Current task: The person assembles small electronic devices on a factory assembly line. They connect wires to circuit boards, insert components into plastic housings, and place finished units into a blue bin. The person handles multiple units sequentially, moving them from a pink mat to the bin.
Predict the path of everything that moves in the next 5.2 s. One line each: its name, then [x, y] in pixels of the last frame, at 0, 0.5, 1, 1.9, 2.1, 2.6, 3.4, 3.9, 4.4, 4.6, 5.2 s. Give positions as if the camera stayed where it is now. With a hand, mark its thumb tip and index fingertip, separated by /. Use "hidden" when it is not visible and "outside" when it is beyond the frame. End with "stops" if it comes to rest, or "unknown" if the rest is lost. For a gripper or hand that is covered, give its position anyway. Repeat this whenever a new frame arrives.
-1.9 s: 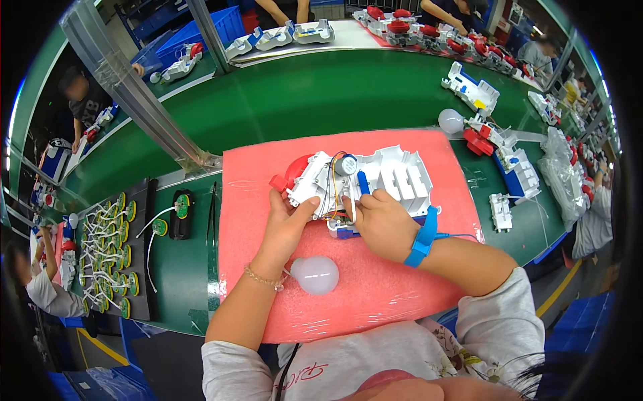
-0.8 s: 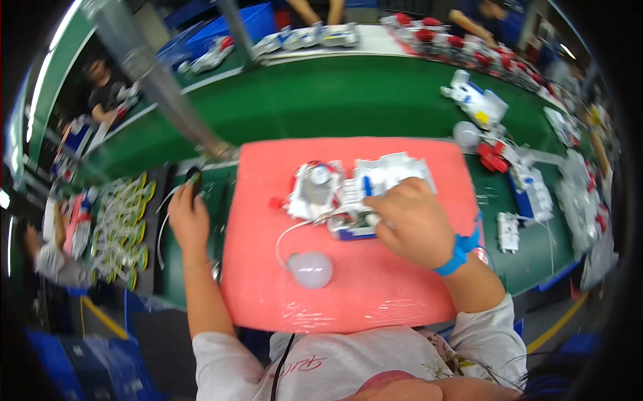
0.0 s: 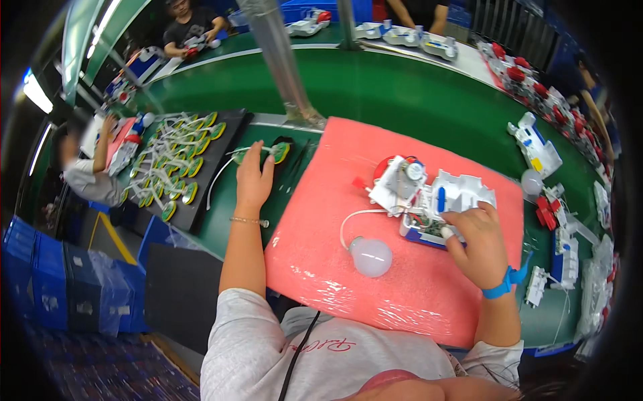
yellow and green circuit board with white cable: [240, 156] [244, 158] [236, 146] [388, 135] [418, 146] [451, 155] stops
left hand: [270, 158]/[261, 144] [235, 173]/[229, 170] [258, 118]/[278, 120] [421, 151]/[444, 169] [456, 174]/[469, 180] [465, 185]/[464, 198] [462, 181]/[463, 195] [462, 184]/[460, 198] [460, 184]/[459, 198] stops
right hand: [455, 233]/[451, 217] [463, 230]/[457, 217] [447, 238]/[442, 225] [436, 232]/[432, 219] [450, 224]/[448, 214] [452, 220]/[449, 208] [455, 220]/[450, 198] [454, 220]/[451, 203] [454, 222]/[453, 218] [452, 223]/[451, 218] [453, 222]/[448, 215]

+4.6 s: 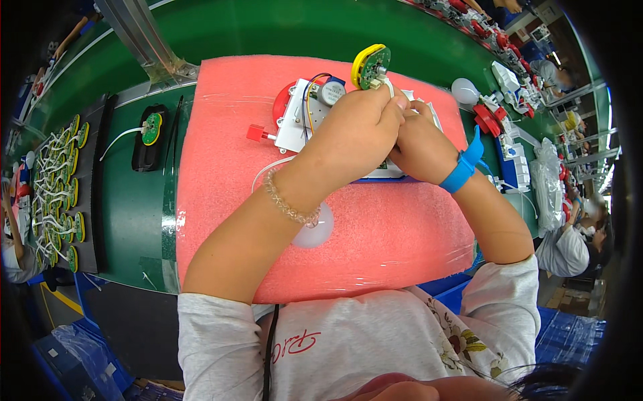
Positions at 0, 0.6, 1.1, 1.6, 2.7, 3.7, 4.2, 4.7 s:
white and blue plastic housing: [388, 167] [388, 167] [388, 167] [375, 166] outside stops
white motor assembly with red wheel: [303, 110] [303, 110] [303, 110] [317, 97] outside stops
yellow and green circuit board with white cable: [371, 67] [371, 70] [351, 96] [310, 122] outside stops
left hand: [400, 102]/[398, 116] [397, 106]/[393, 120] [371, 137]/[374, 133] [322, 168]/[326, 150] [303, 143]/[302, 119] [305, 153]/[305, 124] [304, 153]/[306, 124] unknown
right hand: [388, 147]/[385, 141] [388, 145]/[380, 139] [450, 130]/[449, 120] [418, 152]/[401, 163] [299, 83]/[299, 67] [289, 102]/[281, 91] unknown

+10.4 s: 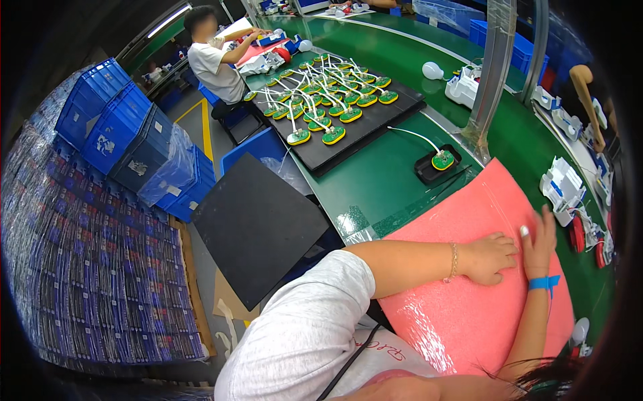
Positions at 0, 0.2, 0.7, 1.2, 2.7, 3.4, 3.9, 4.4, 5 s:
white and blue plastic housing: [563, 188] [563, 188] [559, 184] [542, 220] [490, 304] stops
white motor assembly with red wheel: [583, 231] [583, 231] [583, 222] [570, 244] [531, 251] [531, 250] [529, 249] [532, 251] [533, 253]
white motor assembly with red wheel and loose wires: [603, 249] [603, 249] [603, 249] [603, 249] [603, 249] [595, 219] [578, 232] hidden hidden
left hand: [497, 280]/[510, 265] [498, 281]/[512, 267] [495, 280]/[510, 265] [497, 192]/[498, 176] [506, 231]/[502, 216] [505, 232]/[502, 218] [506, 234]/[504, 221] [509, 234]/[507, 222] [511, 235]/[510, 221]
right hand: [531, 227]/[539, 213] [552, 211]/[566, 197] [556, 223]/[562, 215] [525, 276]/[533, 272] [571, 247]/[574, 248] [564, 174]/[564, 166] unknown

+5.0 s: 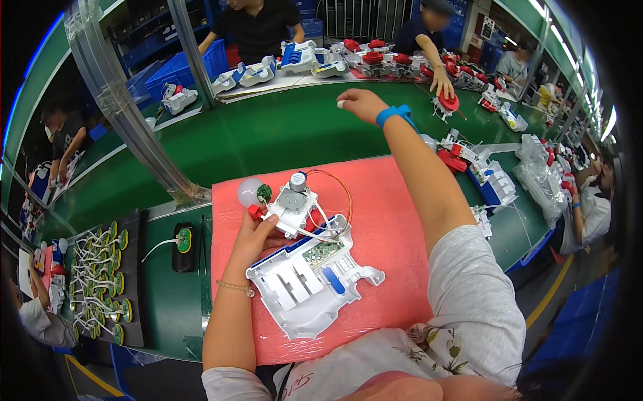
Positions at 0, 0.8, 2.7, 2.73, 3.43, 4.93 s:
left hand: [275, 215]/[267, 205] [281, 229]/[253, 197] [272, 215]/[259, 200] [272, 215]/[260, 200] [272, 218]/[258, 202] [270, 225]/[259, 203]
right hand: [338, 106]/[338, 102] [309, 197]/[297, 178] [331, 244]/[325, 243] [330, 243]/[324, 243] [333, 241]/[325, 241] [329, 246]/[325, 245]

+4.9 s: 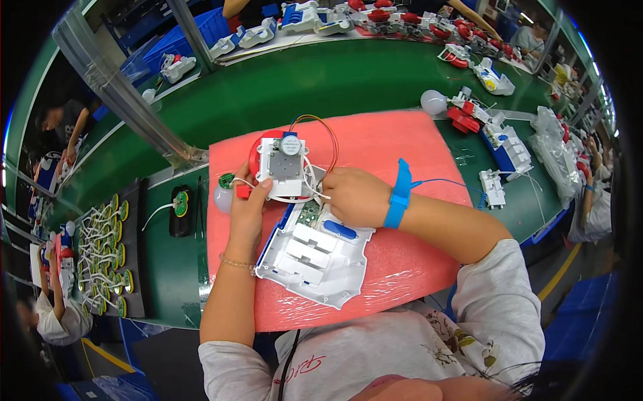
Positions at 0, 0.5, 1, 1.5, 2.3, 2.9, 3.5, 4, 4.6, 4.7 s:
white motor assembly with red wheel: [280, 165] [280, 167] [282, 168] [287, 164] [282, 167] [289, 165] stops
left hand: [268, 181]/[257, 159] [266, 183]/[255, 161] [268, 184]/[253, 162] [275, 182]/[256, 154] [271, 185]/[251, 156] [287, 194]/[254, 151] [292, 202]/[258, 152] [292, 197]/[257, 155] [286, 193]/[258, 153] [284, 193]/[256, 155]
right hand: [331, 203]/[327, 202] [328, 203]/[320, 200] [331, 203]/[323, 201] [328, 204]/[333, 216] [325, 213]/[317, 213] [330, 210]/[323, 208] [336, 212]/[329, 210] [337, 215]/[329, 210] [327, 214]/[319, 211] [326, 214]/[317, 209]

